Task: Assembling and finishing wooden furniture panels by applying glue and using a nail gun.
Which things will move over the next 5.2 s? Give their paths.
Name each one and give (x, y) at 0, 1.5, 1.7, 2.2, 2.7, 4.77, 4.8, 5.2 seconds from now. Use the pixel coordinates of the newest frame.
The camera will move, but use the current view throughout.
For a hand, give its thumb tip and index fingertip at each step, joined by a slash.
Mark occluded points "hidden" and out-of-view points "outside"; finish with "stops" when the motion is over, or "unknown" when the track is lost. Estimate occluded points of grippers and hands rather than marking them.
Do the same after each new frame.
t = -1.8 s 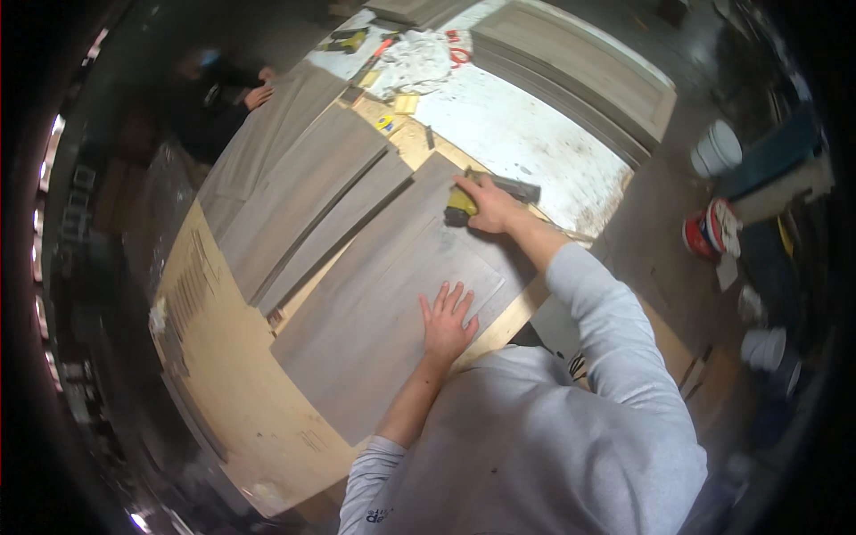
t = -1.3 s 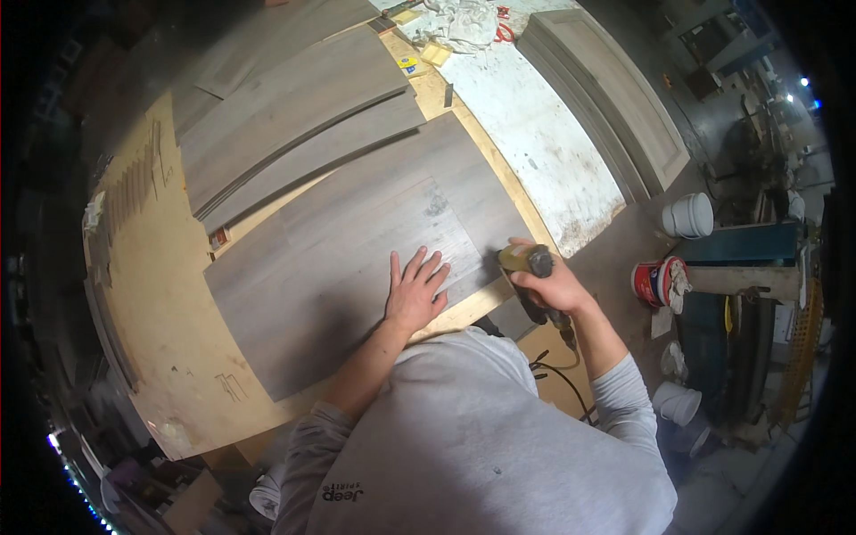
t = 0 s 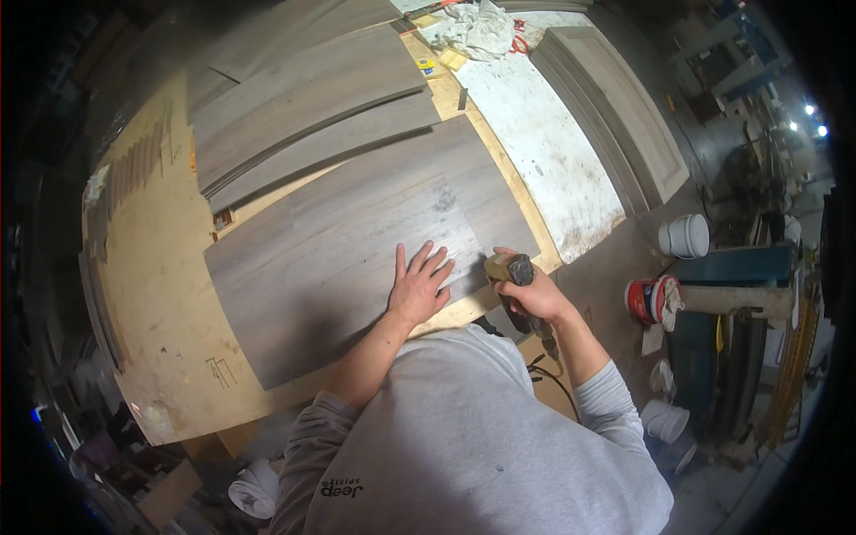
yellow and black pneumatic nail gun: (516, 285) (293, 361) (296, 364) (292, 364) (284, 356) (246, 274) stops
right hand: (499, 289)/(494, 254) (286, 380)/(272, 345) (289, 381)/(276, 350) (288, 381)/(272, 351) (279, 375)/(266, 340) (229, 287)/(232, 259) stops

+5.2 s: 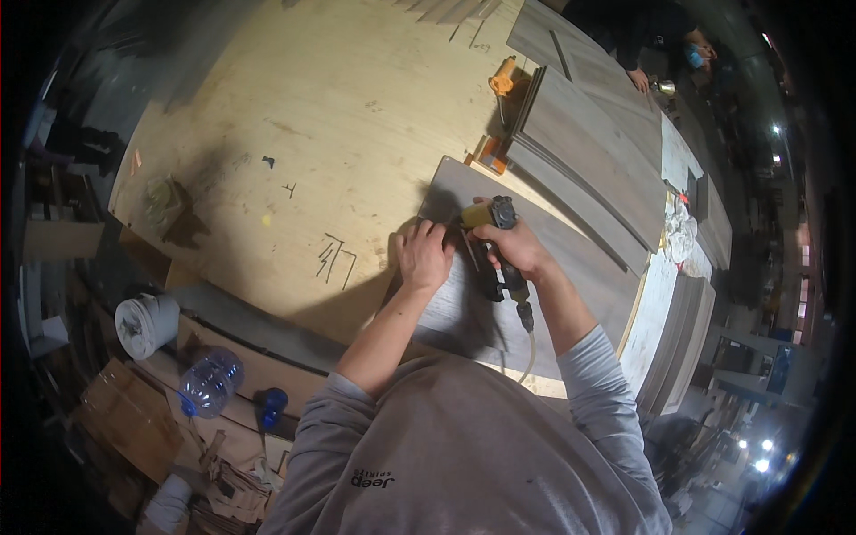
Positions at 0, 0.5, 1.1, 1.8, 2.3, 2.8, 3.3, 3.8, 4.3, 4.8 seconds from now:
yellow and black pneumatic nail gun: (496, 238) (503, 236) (503, 234) (596, 365) (629, 318) (627, 312) (630, 326) stops
left hand: (451, 242)/(443, 230) (452, 240)/(444, 230) (451, 238)/(442, 227) (396, 325)/(408, 304) (384, 311)/(395, 290) stops
right hand: (476, 232)/(476, 204) (486, 227)/(487, 200) (488, 227)/(487, 199) (590, 362)/(600, 334) (627, 314)/(626, 294) (625, 309)/(622, 288) (629, 322)/(626, 301) stops

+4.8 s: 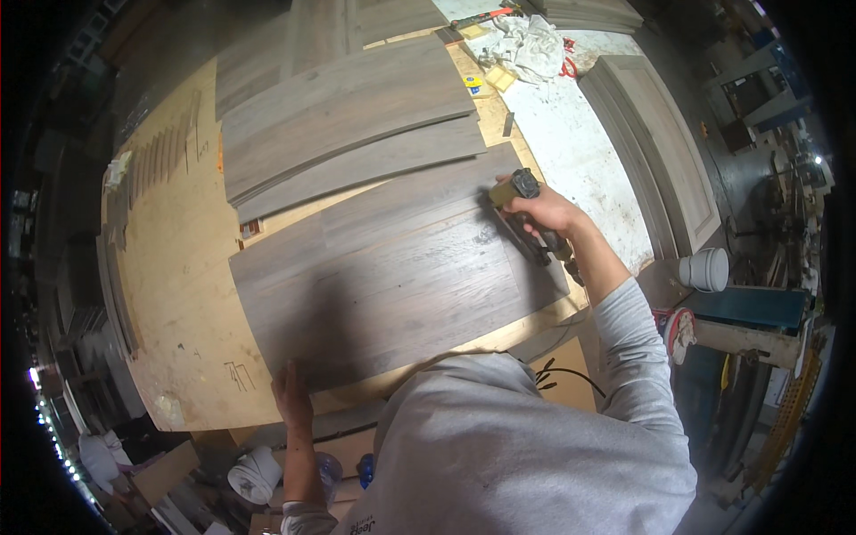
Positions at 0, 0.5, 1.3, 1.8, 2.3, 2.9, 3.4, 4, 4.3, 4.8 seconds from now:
yellow and black pneumatic nail gun: (523, 205) (522, 203) (475, 375) (357, 318) (358, 314) (434, 407) (411, 416) (430, 433) (347, 430) (277, 397)
grey framed cabinet door panel: (395, 290) (395, 290) (395, 296) (400, 329) (401, 328) (395, 321) (401, 313) (397, 303) (395, 304) (393, 315)
left hand: (300, 383)/(293, 362) (300, 381)/(292, 361) (362, 278)/(341, 254) (362, 308)/(347, 288) (362, 308)/(348, 284) (402, 382)/(386, 343) (403, 382)/(389, 342) (311, 373)/(291, 368) (313, 371)/(300, 372) (316, 376)/(304, 379)
right hand: (510, 209)/(499, 183) (507, 209)/(498, 181) (476, 380)/(480, 331) (372, 322)/(373, 279) (364, 314)/(370, 274) (436, 403)/(438, 356) (418, 412)/(413, 370) (437, 426)/(432, 384) (363, 422)/(353, 376) (289, 396)/(287, 363)

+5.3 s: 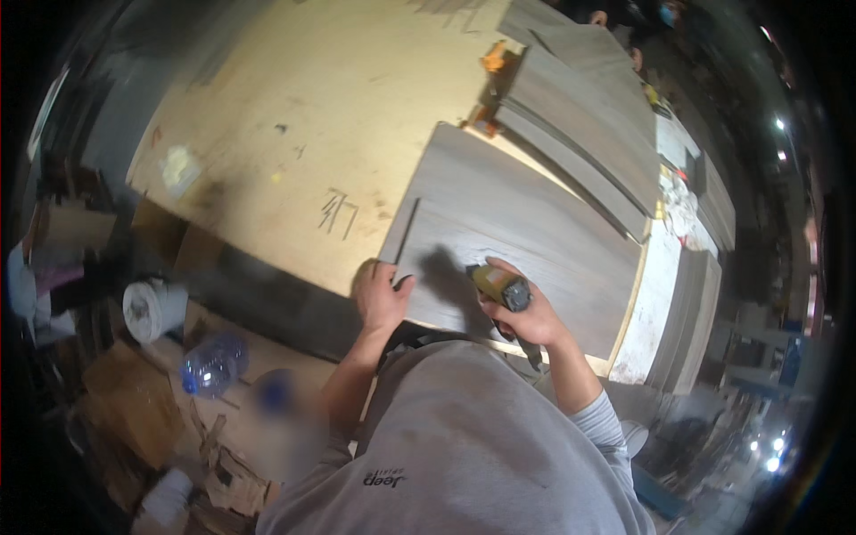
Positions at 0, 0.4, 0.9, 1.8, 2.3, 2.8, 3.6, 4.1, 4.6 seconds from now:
yellow and black pneumatic nail gun: (504, 297) (603, 346) (599, 340) (630, 303) stops
grey framed cabinet door panel: (502, 281) (489, 284) (483, 281) (487, 289) (545, 262) (553, 272) (538, 259) (550, 260) (503, 254)
left hand: (408, 280)/(393, 272) (380, 264)/(366, 270) (366, 257)/(352, 263) (397, 216)/(385, 215) (394, 173)/(390, 192) (364, 182)/(366, 191) (389, 200)/(394, 179) (420, 181)/(410, 162) (366, 198)/(377, 189)
right hand: (486, 311)/(489, 265) (596, 342)/(604, 320) (599, 335)/(599, 316) (574, 299)/(582, 295) (644, 310)/(636, 303) (644, 306)/(637, 309) (620, 302)/(626, 285) (646, 300)/(637, 290) (620, 311)/(612, 298)

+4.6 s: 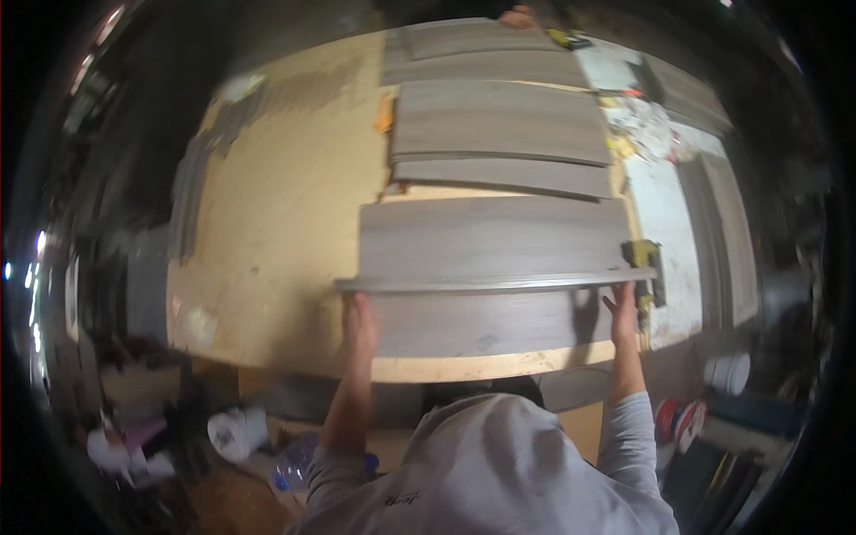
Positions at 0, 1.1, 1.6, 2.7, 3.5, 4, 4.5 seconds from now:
grey framed cabinet door panel: (495, 285) (787, 326) (772, 271) (756, 283) (719, 247) (671, 211) (671, 211)
left hand: (366, 280)/(377, 267) (732, 283)/(731, 290) (708, 302)/(707, 310) (547, 441)/(554, 425) (336, 412)/(342, 399) (254, 289)/(252, 285) (248, 225)/(231, 229)
right hand: (640, 292)/(634, 280) (735, 413)/(733, 403) (765, 342)/(760, 335) (717, 329)/(730, 332) (375, 308)/(373, 282) (323, 301)/(325, 278) (323, 287)/(335, 274)

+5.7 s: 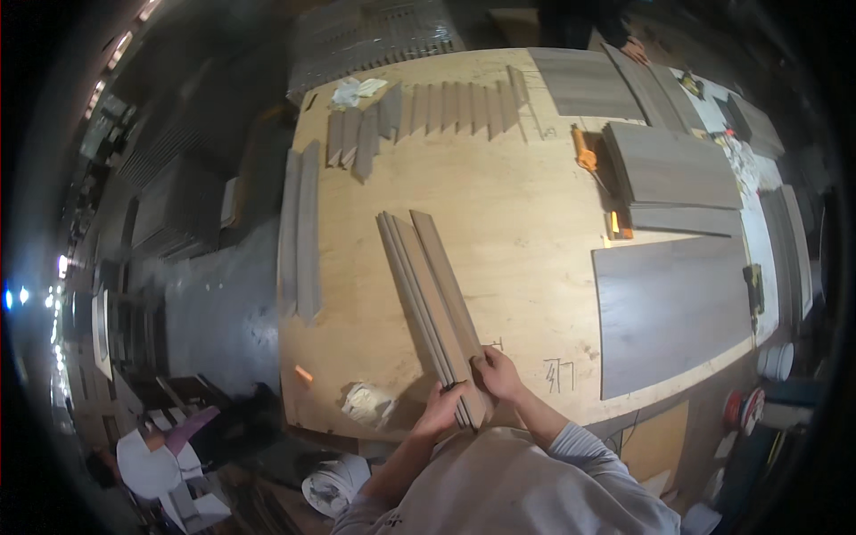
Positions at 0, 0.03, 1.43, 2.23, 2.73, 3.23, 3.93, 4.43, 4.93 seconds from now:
bunch of long mitred wooden strips: (433, 308) (440, 305) (534, 248) (552, 247) stops
bunch of long mitred wooden strips: (308, 231) (308, 231) (308, 231) (306, 223) (311, 233) (310, 233) (351, 242) (438, 281) (480, 276)
left hand: (464, 383)/(469, 381) (468, 383)/(474, 380) (512, 326)/(502, 298) (321, 298)/(299, 282) (286, 298)/(272, 303) (329, 313)/(320, 316) (398, 331)/(397, 330) (484, 354)/(458, 339) (467, 325)/(475, 327)
right hand: (474, 357)/(477, 346) (481, 358)/(481, 347) (538, 316)/(552, 290) (510, 359)/(514, 327) (486, 349)/(495, 320) (333, 292)/(343, 278) (380, 298)/(385, 303) (467, 398)/(490, 372) (485, 347)/(515, 319)

